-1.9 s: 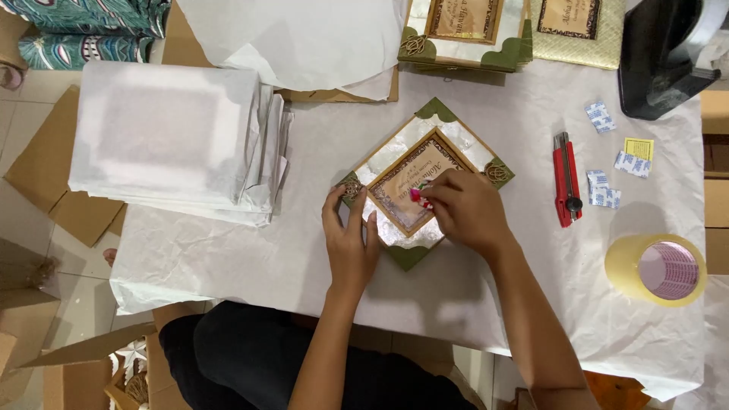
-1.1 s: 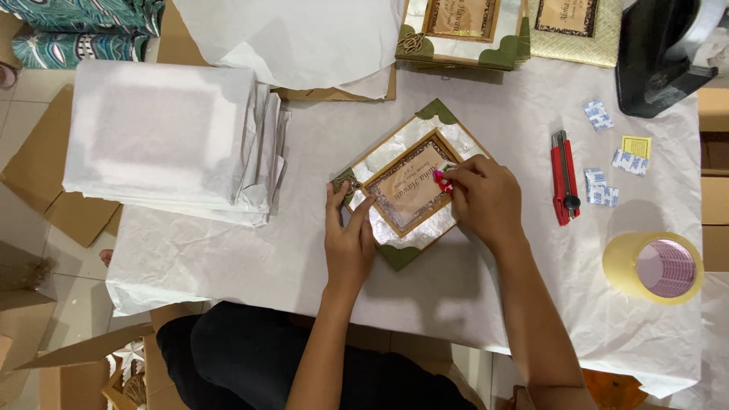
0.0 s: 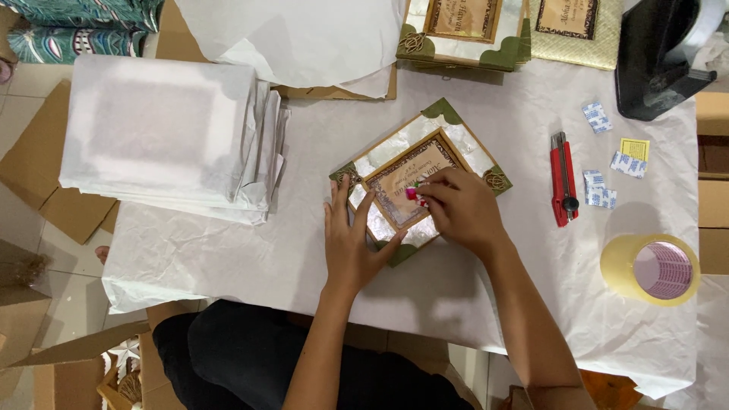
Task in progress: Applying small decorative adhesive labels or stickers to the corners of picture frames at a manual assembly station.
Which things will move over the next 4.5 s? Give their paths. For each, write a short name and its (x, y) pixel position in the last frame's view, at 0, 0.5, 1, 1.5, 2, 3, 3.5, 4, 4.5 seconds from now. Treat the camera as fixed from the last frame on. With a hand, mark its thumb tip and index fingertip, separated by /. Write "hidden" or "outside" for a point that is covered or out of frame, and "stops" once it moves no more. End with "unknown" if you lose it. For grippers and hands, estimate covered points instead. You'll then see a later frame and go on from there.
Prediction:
small red and pink patterned cloth: (418, 194) (437, 185) (409, 201) (407, 209) (436, 206) (406, 210) (442, 204) (417, 208) (423, 210)
left hand: (405, 233)/(374, 190) (387, 221)/(364, 190) (409, 241)/(355, 182) (409, 246)/(352, 181) (406, 242)/(353, 181) (408, 242)/(352, 181) (407, 242)/(352, 181) (405, 242)/(357, 180) (408, 240)/(370, 191)
right hand: (426, 198)/(420, 193) (446, 189)/(440, 186) (419, 205)/(412, 202) (421, 208)/(409, 211) (445, 205)/(438, 206) (414, 214)/(405, 214) (441, 208)/(439, 211) (420, 210)/(413, 209) (429, 211)/(421, 215)

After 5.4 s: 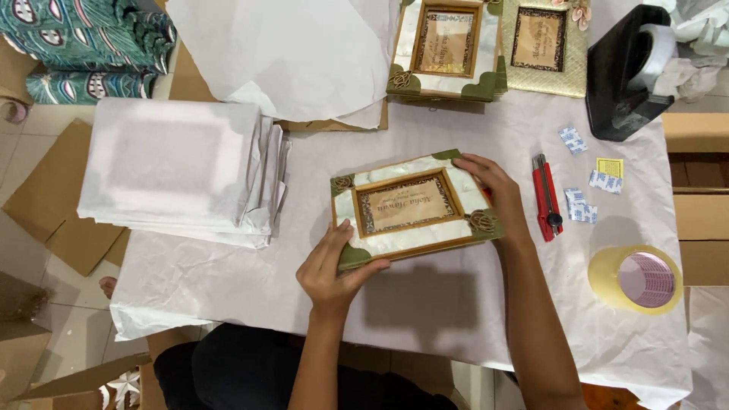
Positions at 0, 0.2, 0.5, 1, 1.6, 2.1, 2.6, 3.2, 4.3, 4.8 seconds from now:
white picture frame with green corners and tan back: (415, 207) (427, 210) (406, 218) (391, 211) stops
small red and pink patterned cloth: (487, 190) (494, 195) (505, 202) (474, 192) (395, 226) (443, 193) (452, 192) (405, 220) (454, 192) (435, 201)
left hand: (393, 260)/(352, 231) (389, 290)/(341, 233) (342, 254)/(324, 252) (321, 233)/(324, 246) stops
right hand: (465, 175)/(457, 157) (475, 179)/(477, 161) (481, 184)/(484, 168) (450, 180)/(459, 169) (385, 232)/(377, 225) (439, 189)/(436, 184) (449, 186)/(444, 179) (399, 219)/(392, 209) (451, 185)/(446, 179) (429, 195)/(425, 188)

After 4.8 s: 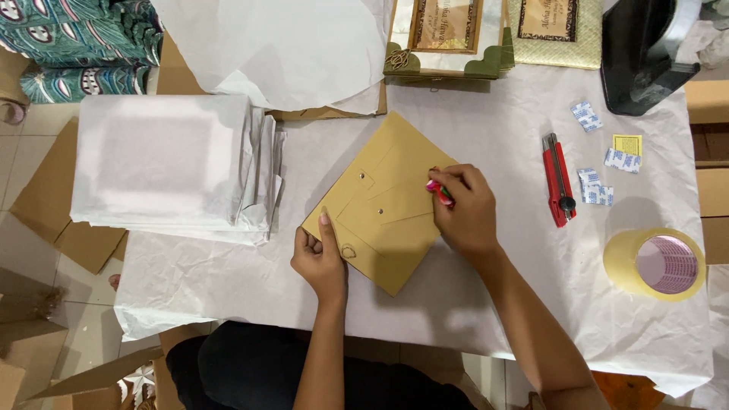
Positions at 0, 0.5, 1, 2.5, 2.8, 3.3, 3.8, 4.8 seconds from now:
small red and pink patterned cloth: (440, 190) (407, 212) (425, 198) (410, 209) (403, 220) (432, 193) (454, 180) (401, 218)
right hand: (434, 184)/(429, 177) (397, 213)/(392, 203) (419, 197)/(415, 188) (403, 209)/(399, 200) (392, 221)/(388, 214) (426, 189)/(423, 178) (449, 178)/(449, 167) (390, 225)/(379, 213)

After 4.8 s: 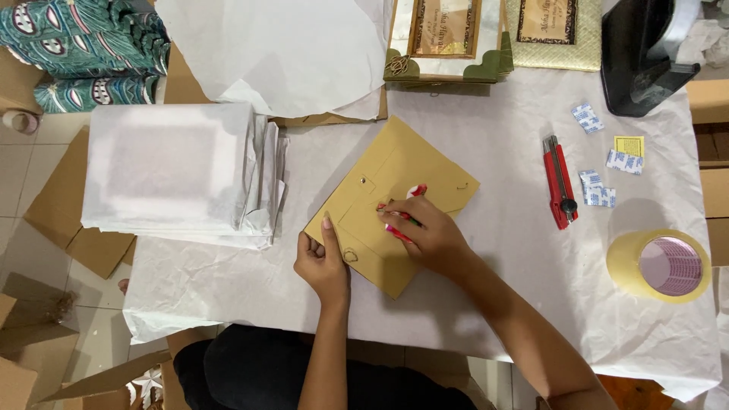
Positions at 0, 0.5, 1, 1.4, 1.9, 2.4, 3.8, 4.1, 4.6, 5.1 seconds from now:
small red and pink patterned cloth: (401, 221) (417, 205) (450, 185) (440, 191) (405, 219) (424, 200) (411, 210) (425, 199) (452, 182) (425, 198)
right hand: (390, 228)/(379, 216) (410, 208)/(402, 197) (447, 183)/(441, 170) (437, 188)/(429, 176) (397, 223)/(387, 215) (418, 200)/(410, 189) (401, 214)/(396, 204) (420, 199)/(413, 187) (447, 182)/(445, 167) (418, 198)/(412, 185)

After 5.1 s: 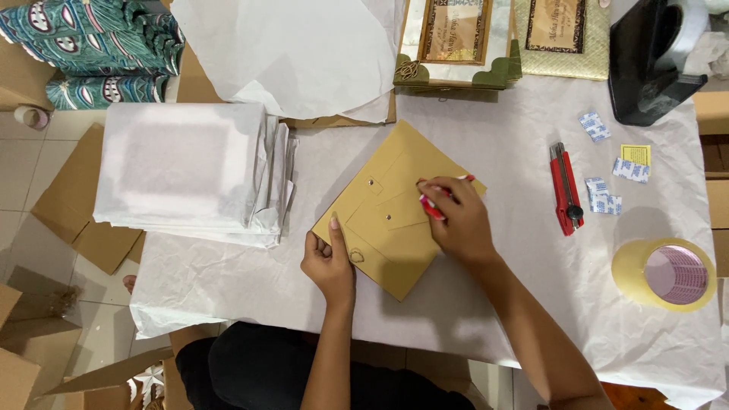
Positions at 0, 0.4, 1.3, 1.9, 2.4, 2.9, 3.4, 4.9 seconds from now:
small red and pink patterned cloth: (433, 202) (401, 218) (440, 183) (412, 203) (402, 211) (427, 189) stops
right hand: (425, 201)/(420, 188) (396, 228)/(383, 214) (425, 196)/(443, 161) (396, 225)/(403, 180) (389, 232)/(385, 192) (415, 206)/(422, 168) (418, 202)/(429, 166) (420, 200)/(427, 165)

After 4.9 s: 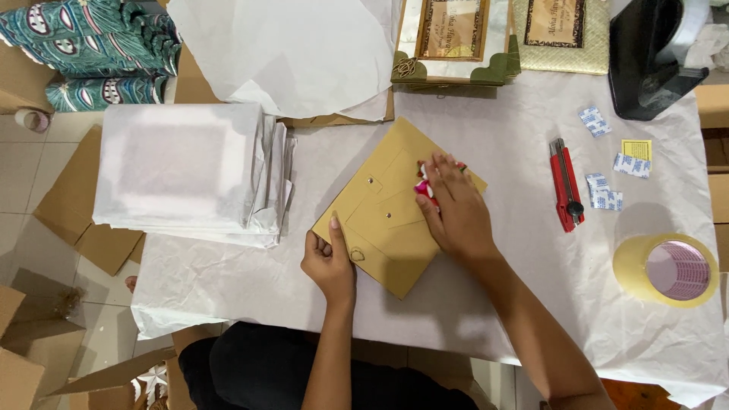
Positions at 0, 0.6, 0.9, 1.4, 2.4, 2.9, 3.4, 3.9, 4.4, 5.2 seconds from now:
small red and pink patterned cloth: (428, 183) (422, 192) (400, 211) (408, 199) (416, 197) (391, 222) (407, 200) (442, 176) (412, 199) (387, 193)
right hand: (418, 197)/(425, 161) (409, 205)/(416, 166) (385, 230)/(384, 189) (399, 216)/(397, 180) (404, 209)/(408, 172) (377, 242)/(370, 199) (397, 217)/(393, 182) (433, 185)/(440, 152) (398, 216)/(399, 177) (376, 210)/(372, 171)

